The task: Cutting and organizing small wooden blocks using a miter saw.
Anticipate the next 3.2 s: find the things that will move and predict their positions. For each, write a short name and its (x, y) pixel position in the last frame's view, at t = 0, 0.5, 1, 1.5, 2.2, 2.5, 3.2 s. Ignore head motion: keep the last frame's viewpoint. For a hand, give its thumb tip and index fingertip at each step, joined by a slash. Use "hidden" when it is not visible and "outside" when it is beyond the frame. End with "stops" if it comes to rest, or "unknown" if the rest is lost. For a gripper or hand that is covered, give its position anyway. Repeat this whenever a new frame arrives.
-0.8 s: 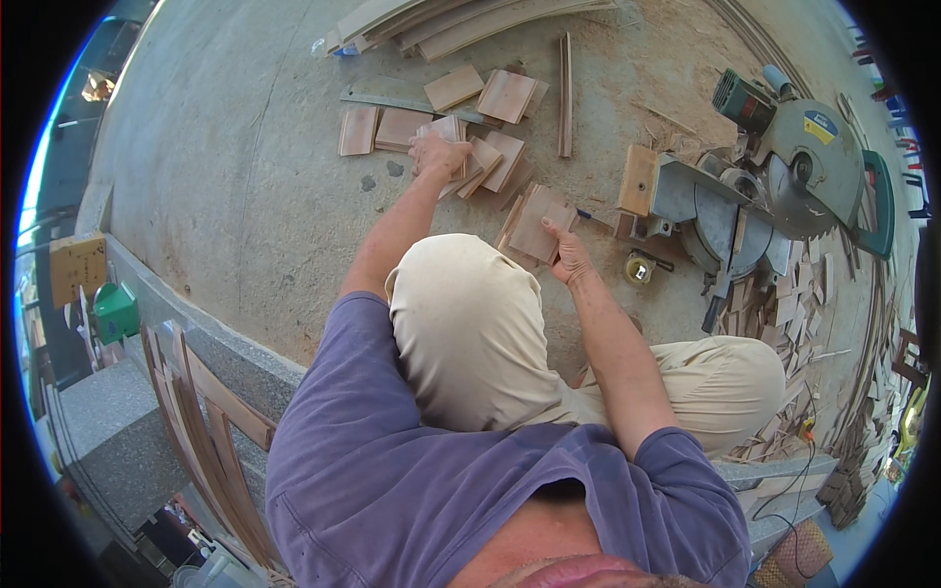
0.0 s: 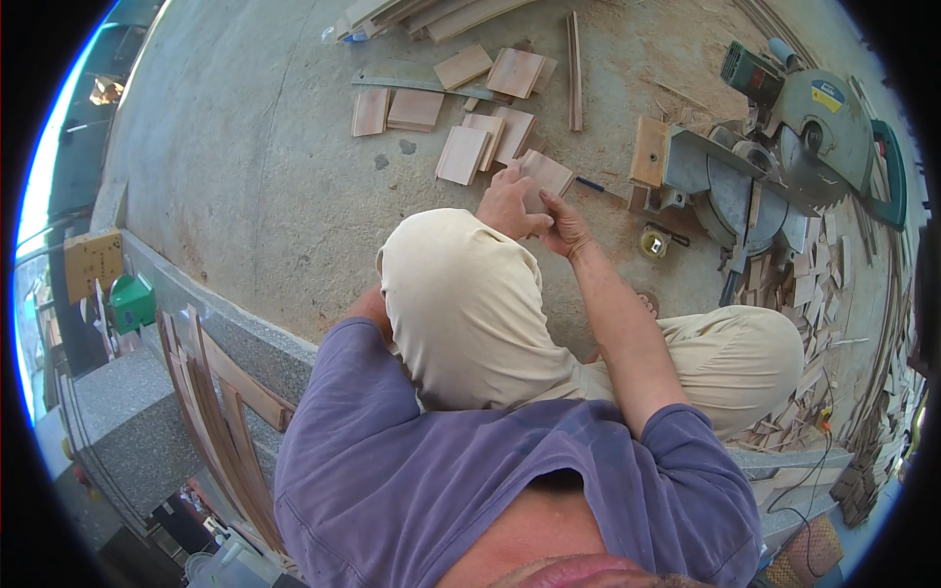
stack of wooden blocks: (541, 182) (551, 185) (548, 189) (537, 169) (530, 194) (530, 188) (562, 205)
small bunch of pale wooden blocks: (482, 143) (494, 130) (467, 115) (519, 145) (531, 173) (525, 167) (575, 198)
left hand: (542, 217)/(520, 181) (520, 162)/(476, 134) (459, 134)/(449, 118) (502, 149)/(501, 131) (531, 196)/(508, 169) (525, 193)/(509, 166) (552, 210)/(540, 178)
right hand: (547, 189)/(529, 184) (560, 188)/(553, 179) (558, 190)/(553, 182) (555, 163)/(530, 155) (580, 163)/(524, 169) (584, 169)/(533, 175) (598, 185)/(565, 171)

